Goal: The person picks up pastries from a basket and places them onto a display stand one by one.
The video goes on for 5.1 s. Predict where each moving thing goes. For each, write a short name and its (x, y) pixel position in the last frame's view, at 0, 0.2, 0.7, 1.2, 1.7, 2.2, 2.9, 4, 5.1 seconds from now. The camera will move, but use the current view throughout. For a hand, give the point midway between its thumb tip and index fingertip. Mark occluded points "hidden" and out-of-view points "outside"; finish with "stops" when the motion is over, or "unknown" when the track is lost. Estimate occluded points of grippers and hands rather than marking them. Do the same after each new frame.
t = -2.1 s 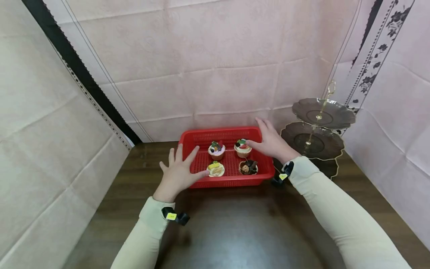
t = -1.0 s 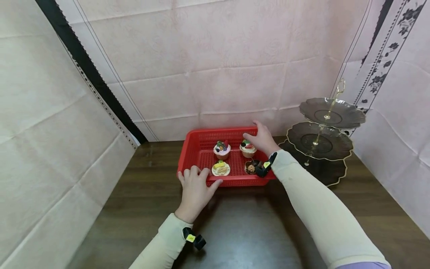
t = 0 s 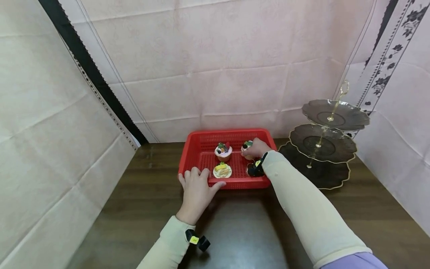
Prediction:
cream cupcake with fruit slices and green leaf: (247, 150) (248, 149) (247, 150) (246, 143) (244, 140) (249, 136) (264, 124) (334, 109) (365, 110)
right hand: (245, 151) (247, 154) (248, 154) (245, 145) (243, 140) (246, 136) (262, 126) (328, 109) (360, 108)

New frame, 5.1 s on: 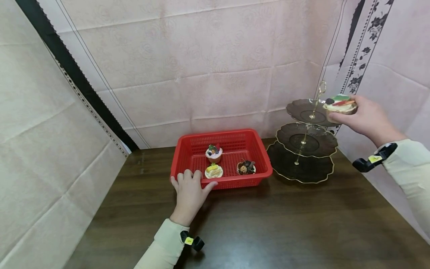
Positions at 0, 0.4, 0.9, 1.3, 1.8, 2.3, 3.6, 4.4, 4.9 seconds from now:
cream cupcake with fruit slices and green leaf: (340, 106) (336, 105) (334, 103) (332, 101) (328, 99) (325, 100) (323, 101) stops
right hand: (336, 106) (333, 106) (331, 104) (330, 103) (326, 100) (325, 101) (332, 98) (325, 103) (288, 119)

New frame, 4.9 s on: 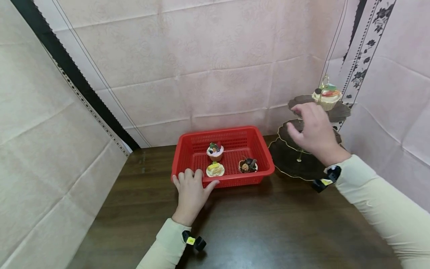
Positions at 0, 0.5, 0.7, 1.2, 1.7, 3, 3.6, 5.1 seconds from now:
right hand: (290, 116) (251, 126) (241, 128) (226, 137) (218, 144) (214, 153) stops

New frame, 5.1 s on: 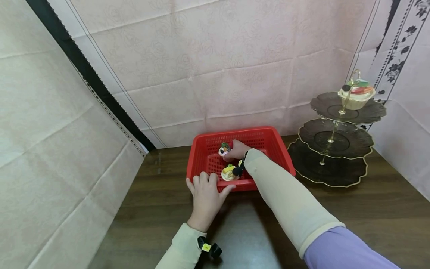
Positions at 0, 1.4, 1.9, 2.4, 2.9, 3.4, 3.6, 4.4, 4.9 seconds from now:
pink frosted cupcake with berries: (226, 151) (253, 115) (276, 104) (312, 93) (333, 96) (341, 100) stops
right hand: (225, 154) (250, 121) (274, 110) (306, 99) (329, 101) (335, 106) (336, 107) (340, 103) (337, 107)

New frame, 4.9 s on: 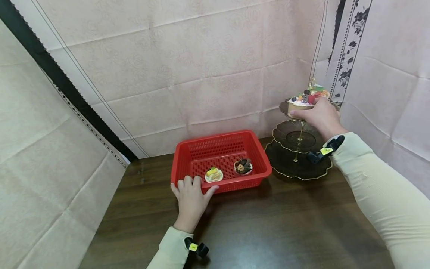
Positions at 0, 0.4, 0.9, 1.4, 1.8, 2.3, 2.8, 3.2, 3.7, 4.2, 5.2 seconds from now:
right hand: (300, 109) (300, 108) (302, 106) (306, 101) (302, 102) (278, 113) (259, 129) (248, 138) (238, 151) (237, 157) (237, 166)

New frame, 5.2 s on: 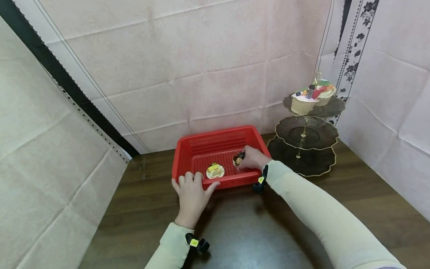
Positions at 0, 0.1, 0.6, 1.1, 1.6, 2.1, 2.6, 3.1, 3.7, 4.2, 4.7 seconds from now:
chocolate dessert cup with cookie: (239, 160) (239, 160) (239, 160) (238, 160) (239, 153) (242, 149) (252, 143) (274, 139) (300, 141) (316, 137) (324, 130)
right hand: (238, 162) (238, 163) (239, 163) (239, 163) (238, 156) (241, 152) (251, 144) (273, 138) (300, 139) (315, 137) (319, 132)

